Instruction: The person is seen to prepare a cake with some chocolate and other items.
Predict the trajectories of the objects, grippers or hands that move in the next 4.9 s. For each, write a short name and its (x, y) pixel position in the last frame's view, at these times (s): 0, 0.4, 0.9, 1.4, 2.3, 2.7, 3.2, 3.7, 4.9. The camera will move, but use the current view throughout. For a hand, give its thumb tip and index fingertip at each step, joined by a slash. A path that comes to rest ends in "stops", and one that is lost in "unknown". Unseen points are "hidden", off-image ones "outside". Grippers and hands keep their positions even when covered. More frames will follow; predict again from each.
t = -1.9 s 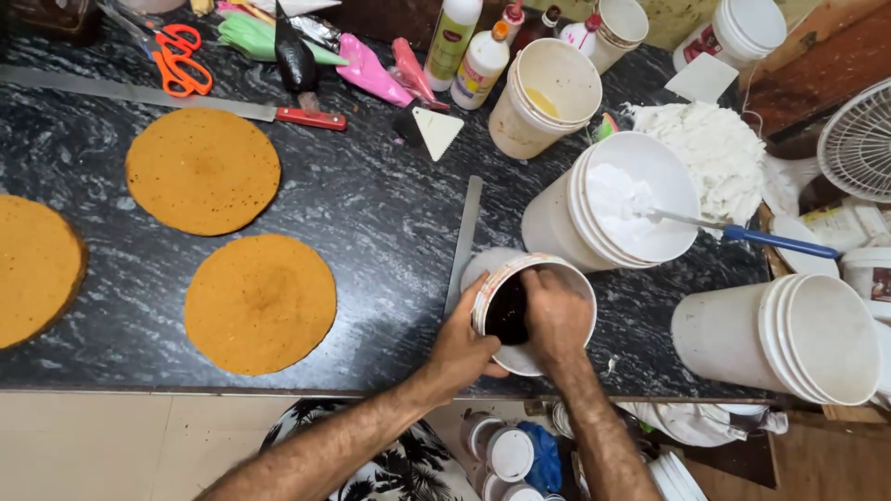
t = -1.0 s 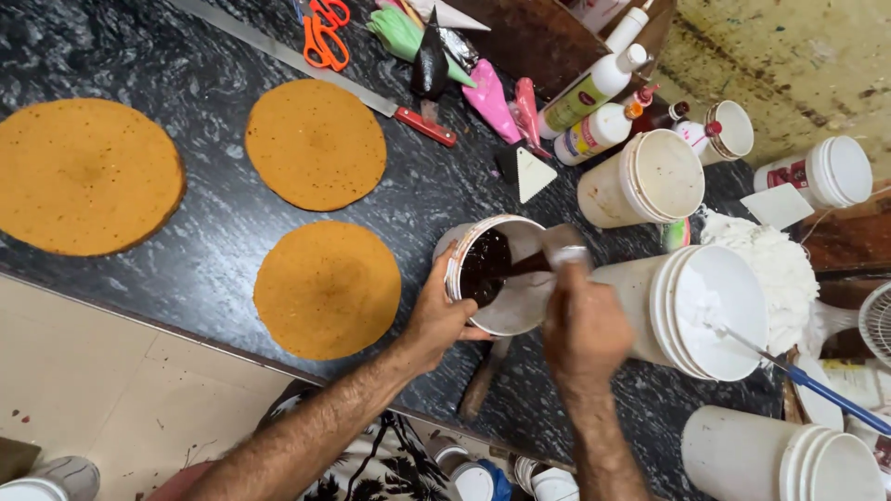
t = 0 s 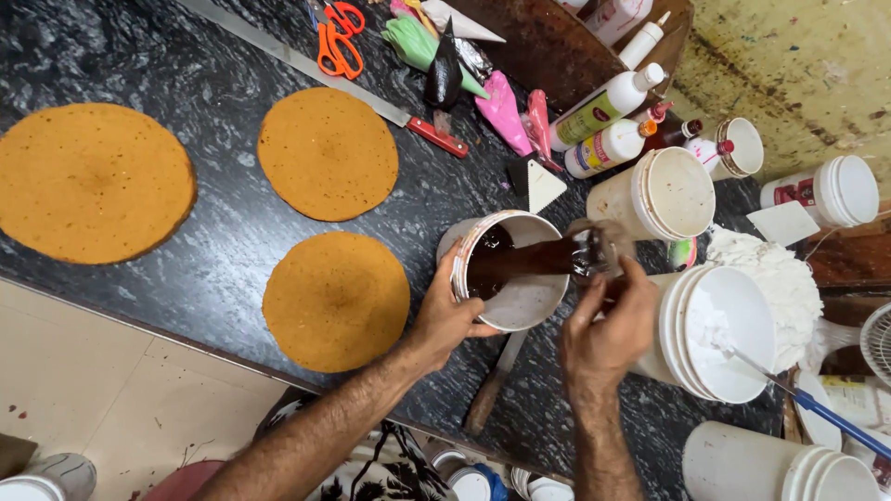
small white bucket of chocolate syrup: (505, 269) (509, 272) (512, 274) (497, 269) (500, 269) (507, 281) (510, 294) (497, 268) (503, 281)
small clear plastic cup: (590, 252) (547, 259) (506, 265) (553, 245) (522, 257) (613, 246) (585, 253) (563, 259) (494, 266)
left hand: (479, 308)/(462, 241) (477, 320)/(463, 249) (485, 324)/(469, 252) (479, 315)/(456, 247) (479, 315)/(455, 247) (477, 322)/(454, 251) (479, 336)/(460, 261) (480, 307)/(464, 240) (475, 325)/(466, 252)
right hand: (596, 275)/(619, 259) (507, 261)/(506, 243) (509, 271)/(502, 249) (562, 270)/(576, 256) (539, 271)/(545, 253) (611, 280)/(638, 265) (490, 278)/(479, 254) (579, 274)/(590, 256) (502, 272)/(502, 246)

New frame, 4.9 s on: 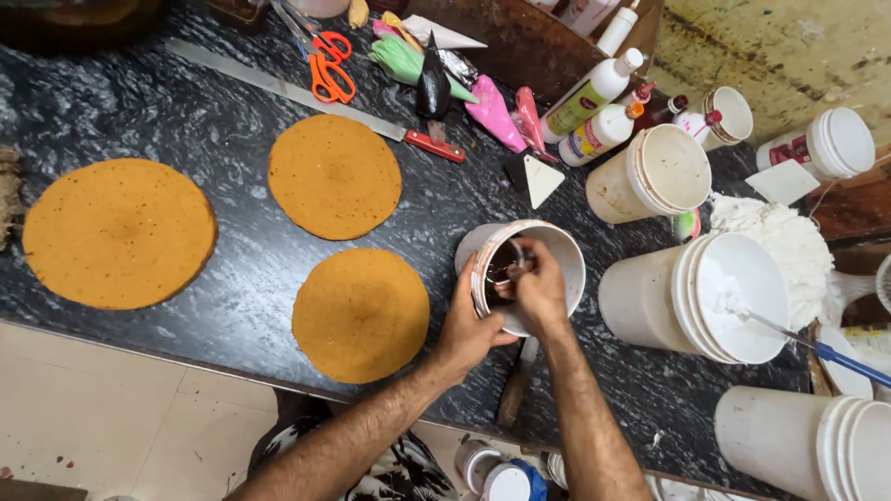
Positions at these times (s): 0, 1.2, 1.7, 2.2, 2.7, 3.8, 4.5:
small white bucket of chocolate syrup: (521, 276) (520, 279) (513, 267) (515, 285) (520, 276) (391, 260) (391, 260)
small clear plastic cup: (508, 264) (516, 270) (577, 242) (553, 251) (535, 258) (446, 261) (452, 227)
left hand: (499, 322)/(480, 254) (503, 323)/(484, 253) (494, 310)/(475, 247) (497, 332)/(479, 263) (510, 311)/(484, 248) (400, 332)/(337, 264) (407, 321)/(352, 244)
right hand: (517, 269)/(513, 244) (519, 272)/(513, 251) (576, 272)/(590, 252) (514, 286)/(507, 263) (559, 277)/(560, 252) (467, 267)/(466, 239) (472, 236)/(472, 206)

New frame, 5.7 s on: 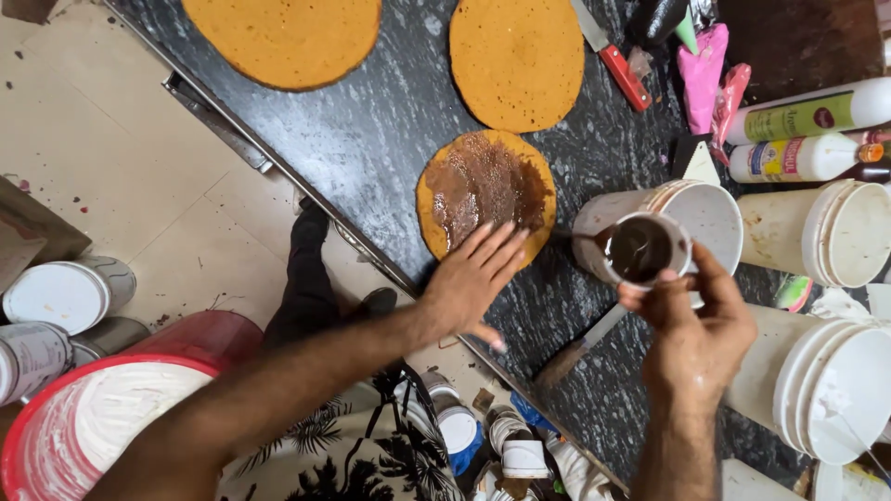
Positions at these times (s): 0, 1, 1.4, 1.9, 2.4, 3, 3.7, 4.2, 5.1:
small clear plastic cup: (646, 250) (660, 175) (636, 266) (599, 191) (626, 210) (605, 254) (607, 187) (673, 252) (642, 257)
round sponge cake layer: (486, 200) (486, 200) (486, 200) (486, 200) (486, 200) (486, 200) (486, 200) (486, 200) (492, 244)
left hand: (501, 344)/(520, 243) (513, 243)/(510, 138) (489, 361)/(507, 261) (485, 255)/(433, 155) (494, 310)/(486, 202) (479, 347)/(496, 242) (502, 307)/(499, 200) (477, 304)/(485, 198) (469, 215)/(445, 170)
right hand: (668, 271)/(685, 240) (678, 196)/(702, 165) (660, 287)/(681, 256) (617, 216)/(640, 183) (652, 227)/(673, 196) (627, 272)/(644, 246) (603, 220)/(615, 210) (678, 263)/(695, 259) (521, 256)/(526, 259)

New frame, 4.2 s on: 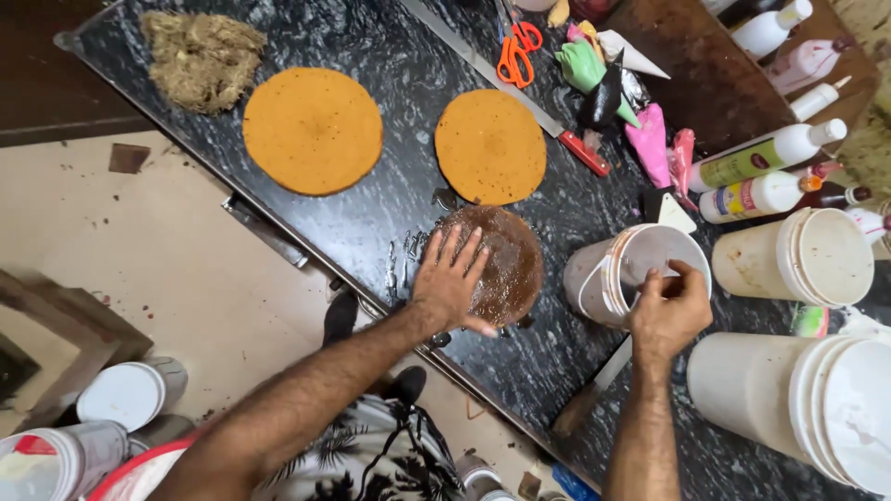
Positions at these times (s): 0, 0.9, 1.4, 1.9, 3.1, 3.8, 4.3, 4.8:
small clear plastic cup: (651, 264) (625, 272) (625, 272) (625, 272) (625, 272) (625, 272) (625, 272) hidden
round sponge cake layer: (483, 266) (491, 285) (490, 299) (453, 290) (428, 245) (493, 307) (419, 248) (452, 256)
left hand: (491, 340)/(482, 250) (471, 265)/(445, 233) (477, 280)/(458, 248) (436, 269)/(410, 219) (417, 215)/(406, 184) (487, 305)/(472, 254) (419, 242)/(396, 191) (481, 312)/(496, 243)
right hand: (656, 271)/(669, 265) (525, 295)/(533, 300) (518, 312)/(546, 314) (478, 318)/(521, 301) (464, 251)/(490, 244) (498, 327)/(549, 309) (464, 259)/(495, 242) (549, 278)/(555, 259)

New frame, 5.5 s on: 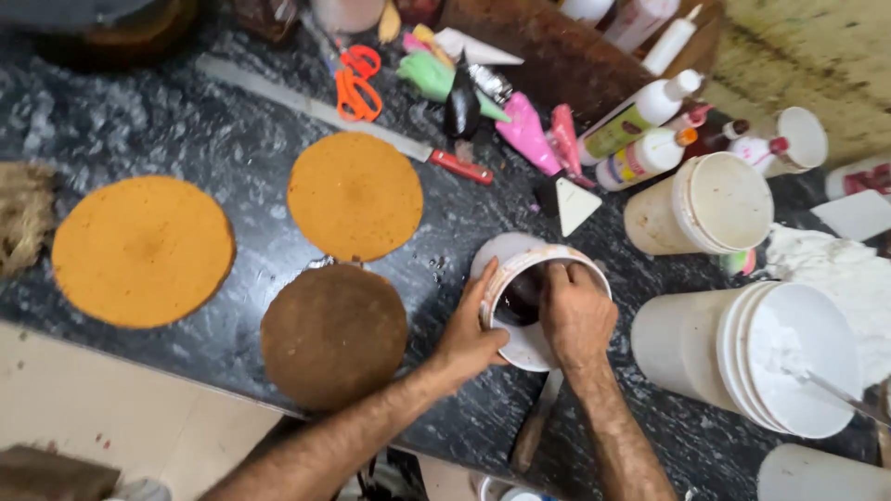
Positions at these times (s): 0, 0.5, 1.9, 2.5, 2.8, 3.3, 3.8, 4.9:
small white bucket of chocolate syrup: (539, 301) (528, 296) (493, 260) stops
small clear plastic cup: hidden (511, 290) (366, 139) (362, 106) (351, 142) (353, 81) (365, 143) (378, 149)
left hand: (501, 337)/(490, 262) (496, 338)/(484, 259) (335, 227)/(291, 149) (338, 222)/(318, 135) (327, 263)/(301, 177) (324, 191)/(270, 120) (327, 271)/(314, 187) (327, 298)/(322, 205)
right hand: (546, 286)/(549, 271) (521, 292)/(516, 276) (396, 147)/(402, 130) (392, 116)/(406, 96) (381, 148)/(393, 132) (383, 95)/(395, 75) (393, 153)/(409, 135) (405, 163)/(421, 142)

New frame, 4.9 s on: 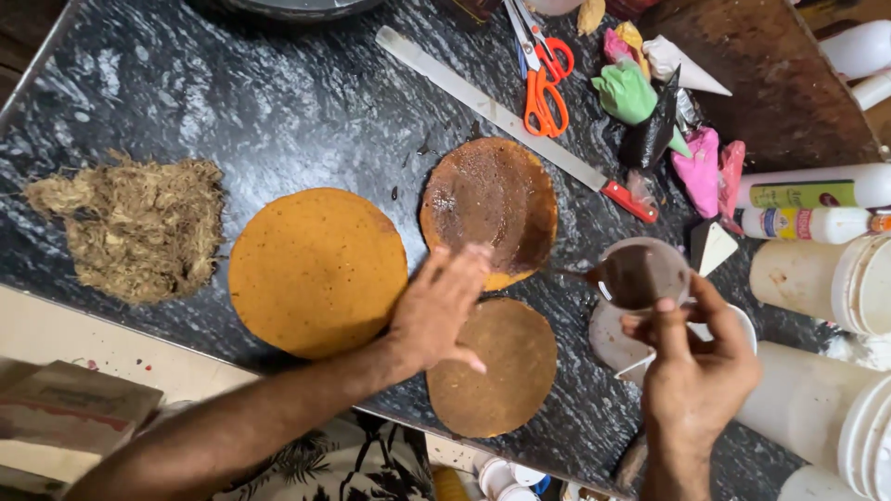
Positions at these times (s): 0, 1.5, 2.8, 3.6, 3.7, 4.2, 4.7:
small clear plastic cup: (643, 277) (624, 175) (689, 376) (669, 363) (666, 363) (663, 366) (664, 358)
round sponge cake layer: (489, 213) (489, 213) (489, 213) (463, 222) (461, 219) (436, 187) (429, 174)
left hand: (481, 371)/(484, 257) (478, 272)/(450, 152) (492, 277)/(462, 187) (463, 194)/(399, 139) (465, 194)/(421, 146) (459, 179)/(443, 101) (426, 150)/(375, 92)
right hand: (669, 300)/(688, 272) (645, 202)/(670, 177) (698, 387)/(717, 388) (684, 380)/(696, 383) (681, 381)/(694, 382) (677, 384)/(687, 385) (676, 387)/(689, 385)

